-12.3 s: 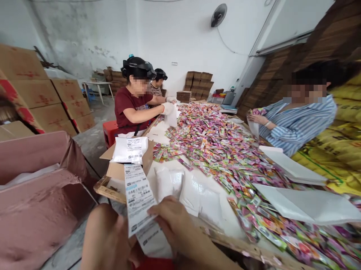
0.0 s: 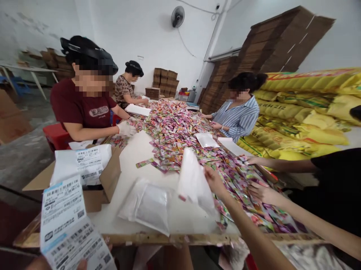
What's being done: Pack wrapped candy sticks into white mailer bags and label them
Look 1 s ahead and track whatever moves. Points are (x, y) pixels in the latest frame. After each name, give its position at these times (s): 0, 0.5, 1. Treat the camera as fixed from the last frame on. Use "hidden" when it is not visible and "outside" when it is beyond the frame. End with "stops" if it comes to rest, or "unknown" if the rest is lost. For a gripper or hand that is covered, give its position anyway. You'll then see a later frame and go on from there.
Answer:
strip of shipping labels: hidden (96, 238) (37, 249)

